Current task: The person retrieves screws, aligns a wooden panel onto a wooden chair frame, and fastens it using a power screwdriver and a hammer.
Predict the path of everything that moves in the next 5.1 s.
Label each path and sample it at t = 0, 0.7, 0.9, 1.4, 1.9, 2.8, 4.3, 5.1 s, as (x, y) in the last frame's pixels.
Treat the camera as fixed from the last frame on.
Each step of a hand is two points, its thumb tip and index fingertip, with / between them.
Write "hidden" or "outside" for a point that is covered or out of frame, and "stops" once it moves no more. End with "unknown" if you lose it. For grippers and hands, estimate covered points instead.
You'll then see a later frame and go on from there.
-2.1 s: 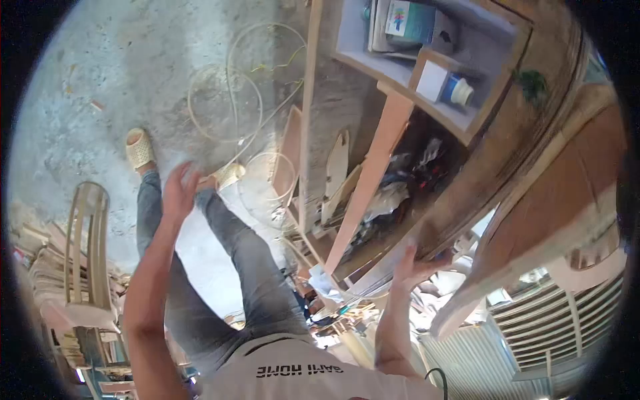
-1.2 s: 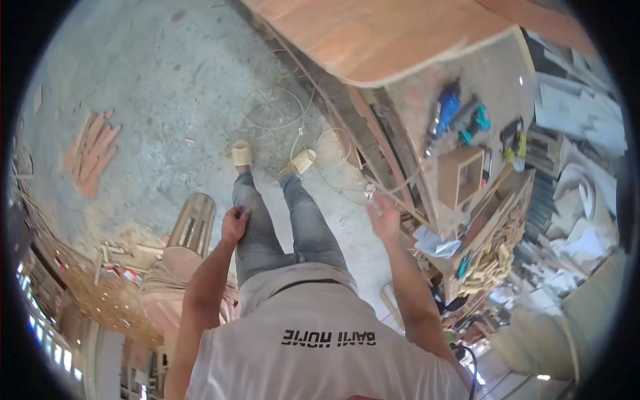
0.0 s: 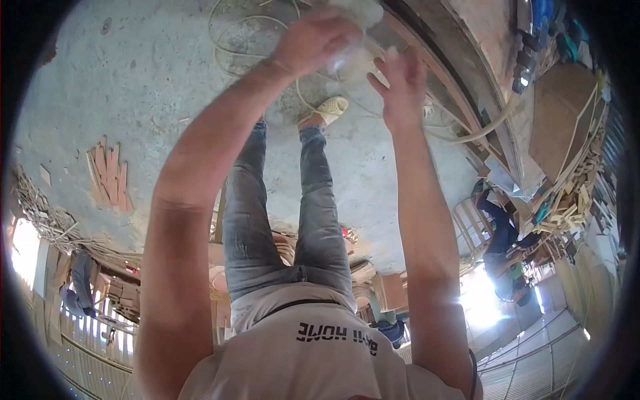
clear plastic bag: (355, 35) (258, 100) (249, 115) (350, 154) (461, 90) (281, 71) hidden hidden
left hand: (347, 38)/(357, 29) (207, 91)/(213, 90) (185, 112)/(198, 109) (367, 207)/(367, 197) (272, 179)/(270, 173) (254, 182)/(247, 179) (295, 190)/(284, 186) (502, 395)/(496, 386)
right hand: (390, 56)/(407, 51) (297, 122)/(299, 112) (299, 136)/(299, 131) (361, 146)/(329, 124) (463, 89)/(453, 79) (289, 62)/(281, 60) (391, 210)/(393, 206) (442, 255)/(437, 247)

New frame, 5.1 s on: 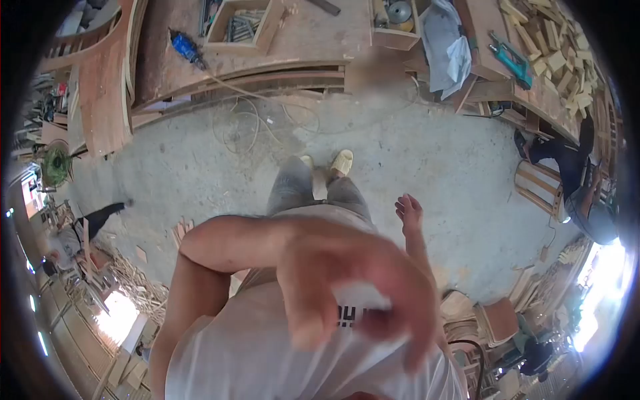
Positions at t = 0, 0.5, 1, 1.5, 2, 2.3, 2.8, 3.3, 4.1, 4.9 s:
right hand: (405, 195)/(404, 195) (428, 226)/(424, 227) (412, 252)/(405, 253) (510, 260)/(508, 261) (507, 270)/(504, 272) (529, 274)/(526, 273) (566, 266)/(563, 264) (551, 276)/(551, 278) (585, 249)/(583, 249) (598, 223)/(597, 223)

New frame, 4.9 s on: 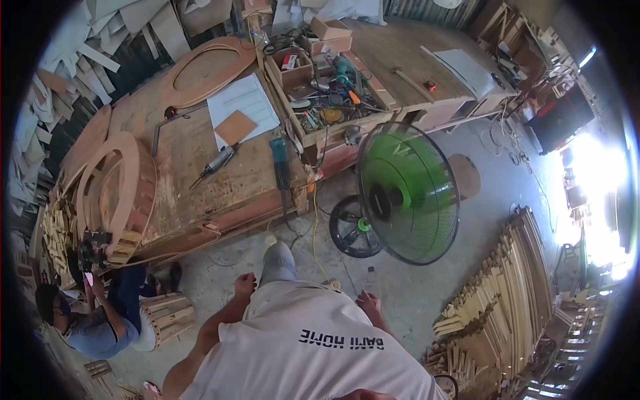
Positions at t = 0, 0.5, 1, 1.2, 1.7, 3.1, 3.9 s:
left hand: (252, 272)/(255, 277) (256, 114)/(255, 118) (293, 66)/(283, 59) (294, 70)/(286, 63) (288, 61)/(286, 63) (294, 58)/(288, 56) (294, 60)/(288, 59)
right hand: (362, 290)/(361, 292) (331, 281)/(329, 285) (314, 253)/(317, 258) (321, 242)/(321, 246) (315, 226)/(313, 231) (325, 32)/(330, 29) (331, 22)/(331, 22)

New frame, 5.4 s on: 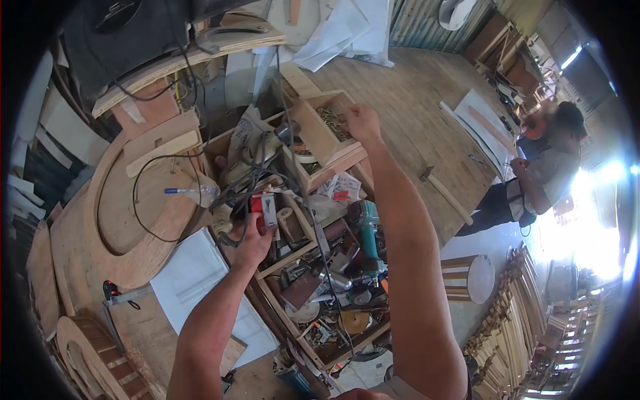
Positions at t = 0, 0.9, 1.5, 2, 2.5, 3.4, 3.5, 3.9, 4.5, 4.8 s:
left hand: (275, 226)/(262, 215) (270, 221)/(261, 214) outside outside unknown
right hand: (347, 112)/(344, 110) (363, 236)/(358, 237) outside outside unknown

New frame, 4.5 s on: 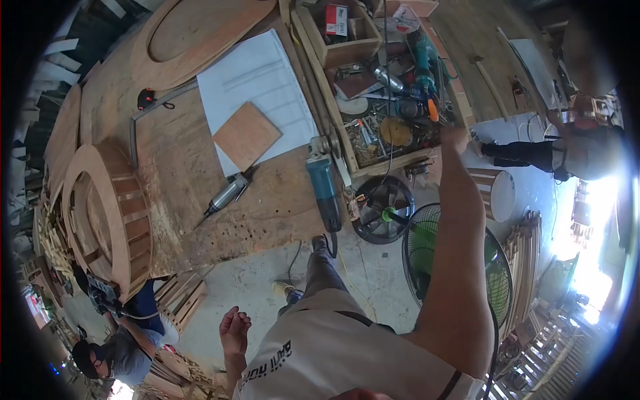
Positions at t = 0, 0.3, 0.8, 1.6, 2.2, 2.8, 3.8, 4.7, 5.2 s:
blue power screwdriver: hidden hidden hidden hidden (56, 288) (56, 288) (56, 288) (53, 310) (53, 301)
left hand: (236, 314)/(236, 308) (229, 325)/(230, 316) (208, 396)/(210, 392) outside (143, 395)/(144, 394) (137, 373)/(139, 372) (97, 348)/(98, 349) (53, 296)/(53, 295) (53, 295)/(53, 294)
right hand: (446, 123)/(449, 127) (407, 125)/(414, 120) outside/(207, 397) outside (146, 341)/(146, 338) (93, 348)/(93, 345) (58, 297)/(55, 291) (52, 312)/(54, 308) (53, 303)/(55, 301)

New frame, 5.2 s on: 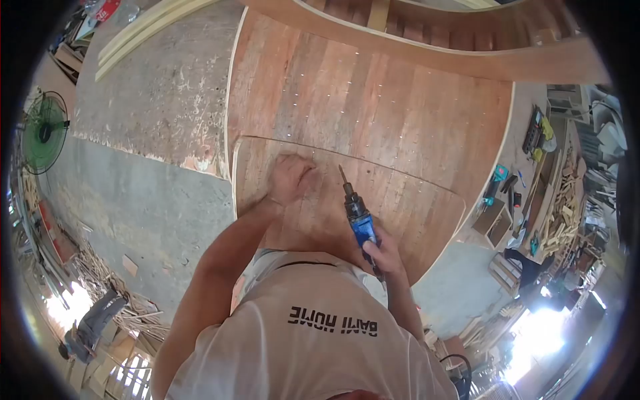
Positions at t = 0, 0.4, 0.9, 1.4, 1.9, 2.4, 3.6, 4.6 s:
blue power screwdriver: (362, 227) (344, 217) (338, 205) (338, 199) (338, 223) (334, 229) (336, 215) (323, 163)
curved wooden panel: (345, 210) (338, 211) (334, 214) (329, 215) (331, 208) stops
small bunch of screws: hidden hidden hidden (300, 171) (301, 166) (303, 172) (314, 169) hidden
left hand: (313, 172)/(312, 168) (289, 167)/(287, 162) (303, 164)/(300, 158) (299, 173)/(296, 165) (298, 168)/(297, 161) (297, 167)/(303, 169) (311, 167)/(321, 172) (314, 155)/(332, 166)
right hand: (363, 243)/(362, 230) (346, 234)/(349, 223) (340, 222)/(348, 208) (340, 215)/(346, 204) (345, 242)/(345, 226) (334, 250)/(344, 224) (335, 230)/(351, 205) (311, 164)/(337, 161)

